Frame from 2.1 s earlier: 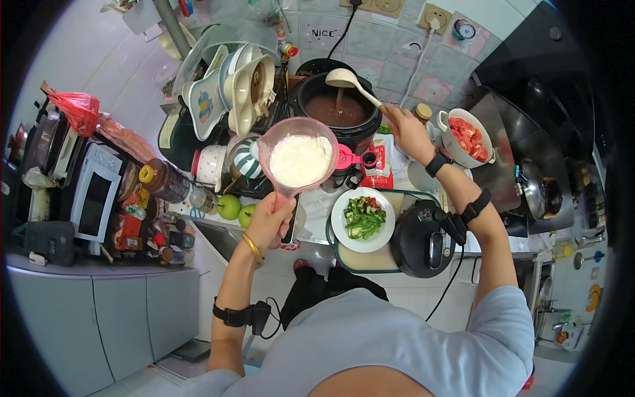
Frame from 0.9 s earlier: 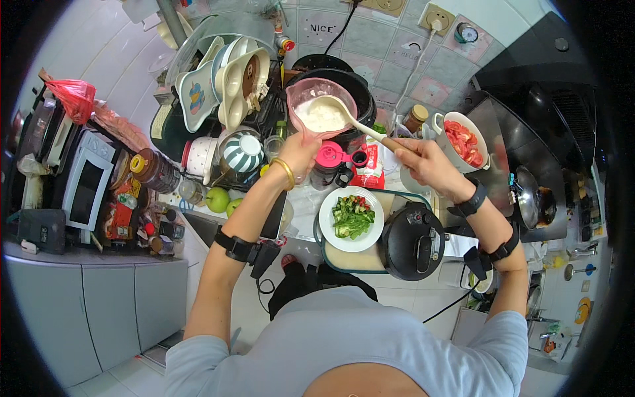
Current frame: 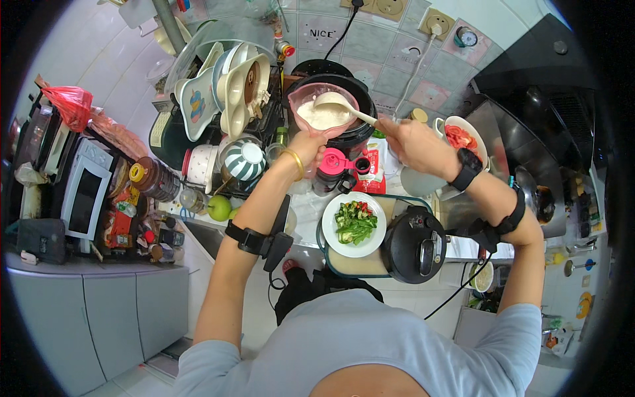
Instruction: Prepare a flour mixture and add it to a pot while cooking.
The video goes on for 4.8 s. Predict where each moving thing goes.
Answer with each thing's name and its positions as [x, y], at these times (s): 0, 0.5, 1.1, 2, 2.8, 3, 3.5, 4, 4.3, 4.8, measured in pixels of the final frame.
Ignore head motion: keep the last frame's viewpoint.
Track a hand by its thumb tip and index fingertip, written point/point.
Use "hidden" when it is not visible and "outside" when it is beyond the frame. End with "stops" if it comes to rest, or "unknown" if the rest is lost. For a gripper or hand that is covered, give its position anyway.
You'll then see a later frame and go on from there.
right hand: [397, 137]/[382, 118] [398, 138]/[391, 123] [421, 150]/[405, 130] [400, 140]/[388, 127] [400, 149]/[389, 128] [396, 146]/[380, 126] [401, 137]/[390, 124] [384, 142]/[376, 123] [391, 145]/[381, 122] [383, 156]/[374, 136]

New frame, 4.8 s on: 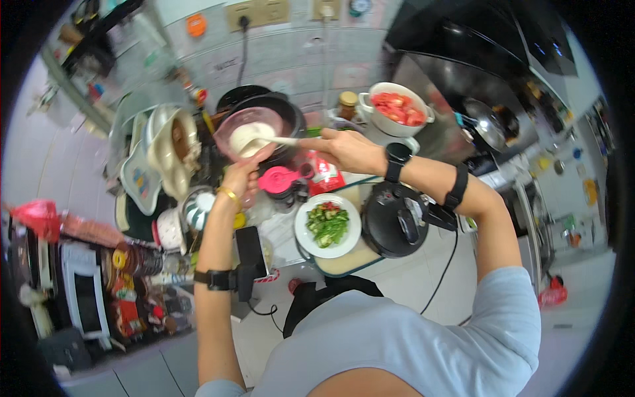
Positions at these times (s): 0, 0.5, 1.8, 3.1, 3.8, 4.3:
cream ladle with wooden handle: [278, 140] [281, 142] [277, 141] [276, 131] [267, 134] [266, 131]
right hand: [318, 156]/[302, 142] [325, 162]/[304, 147] [327, 140]/[315, 137] [328, 147]/[306, 133] [321, 148]/[298, 135] [314, 144]/[300, 130]

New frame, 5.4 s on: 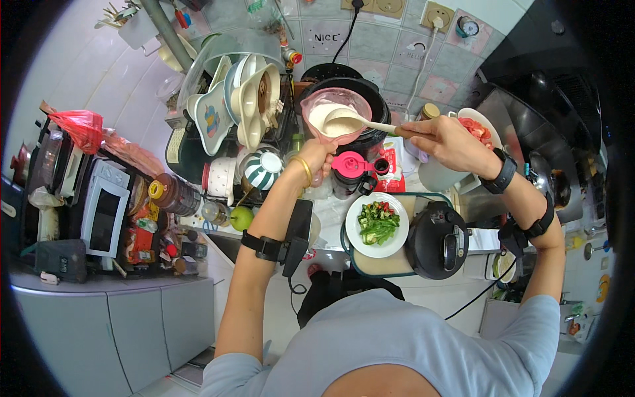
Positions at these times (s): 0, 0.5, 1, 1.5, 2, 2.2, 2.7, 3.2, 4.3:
cream ladle with wooden handle: [369, 124] [367, 126] [368, 125] [373, 122] [356, 124] [364, 130] [362, 116] [367, 131] [372, 133]
right hand: [419, 140]/[406, 128] [414, 140]/[404, 134] [414, 141]/[403, 134] [419, 150]/[405, 132] [410, 152]/[392, 132] [423, 156]/[403, 139] [414, 146]/[390, 125] [413, 145]/[401, 142] [424, 148]/[411, 142]

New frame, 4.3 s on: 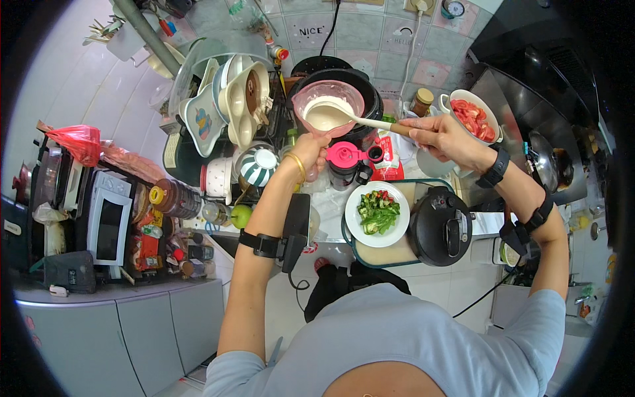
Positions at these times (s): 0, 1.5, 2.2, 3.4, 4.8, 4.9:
pink plastic scoop bowl with handle: [327, 110] [331, 111] [322, 106] [320, 103] [335, 121] [334, 123]
cream ladle with wooden handle: [361, 121] [354, 111] [367, 113] [350, 99] [381, 146] [380, 151]
left hand: [330, 136]/[325, 142] [327, 135]/[319, 141] [333, 141]/[330, 144] [332, 135]/[327, 140] [344, 161]/[336, 166] [342, 165]/[336, 171]
right hand: [414, 132]/[402, 127] [411, 132]/[389, 116] [410, 145]/[400, 127] [412, 129]/[385, 108] [446, 182]/[430, 168] [448, 187]/[430, 172]

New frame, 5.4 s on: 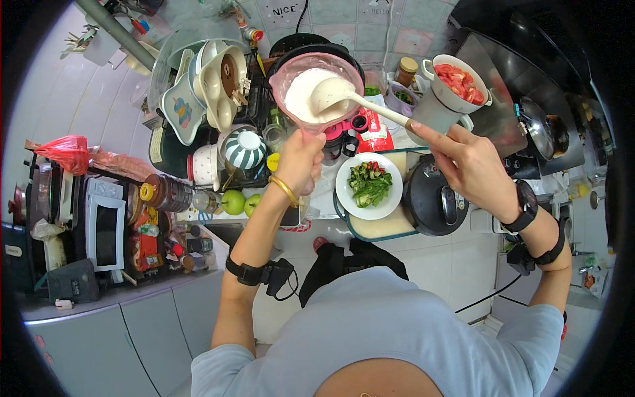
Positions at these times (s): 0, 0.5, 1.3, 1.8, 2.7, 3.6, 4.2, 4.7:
pink plastic scoop bowl with handle: [316, 93] [323, 93] [325, 91] [318, 88] [305, 78] [311, 74] [306, 77] [313, 73]
cream ladle with wooden handle: [368, 104] [360, 97] [365, 93] [363, 85] [348, 91] [343, 71] [359, 82] [350, 65]
left hand: [323, 135]/[318, 140] [335, 135]/[332, 138] [330, 129]/[322, 136] [325, 126]/[319, 132] [316, 111]/[314, 118] [325, 107]/[319, 113] [316, 110]/[312, 116] [322, 106]/[317, 112]
right hand: [443, 153]/[420, 126] [420, 147]/[400, 119] [449, 121]/[422, 103] [435, 121]/[411, 98] [418, 107]/[399, 102] [399, 111]/[383, 85] [434, 107]/[410, 87] [411, 93]/[391, 73]

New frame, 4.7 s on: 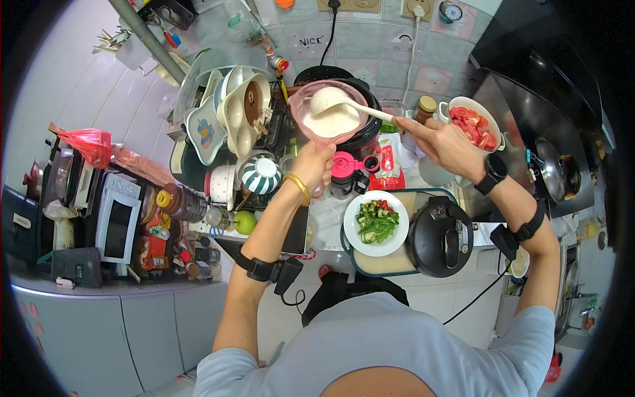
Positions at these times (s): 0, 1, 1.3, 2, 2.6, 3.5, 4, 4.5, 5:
pink plastic scoop bowl with handle: [328, 113] [324, 112] [325, 109] [319, 111] [321, 109] [319, 106] [313, 99] [310, 101] [307, 100]
cream ladle with wooden handle: [363, 109] [361, 92] [355, 107] [354, 104] [354, 108] [354, 84] [358, 93] [353, 114] [345, 117]
left hand: [334, 146]/[329, 151] [332, 140]/[328, 146] [334, 139]/[329, 144] [330, 137]/[327, 142] [331, 136]/[326, 142] [328, 133]/[322, 141] [322, 136]/[315, 143] stops
right hand: [419, 140]/[401, 119] [412, 127]/[401, 103] [406, 138]/[388, 114] [402, 122]/[387, 123] [403, 139]/[386, 118] [404, 112]/[391, 103] [407, 129]/[398, 107] [398, 135]/[387, 127] [395, 144]/[383, 134]

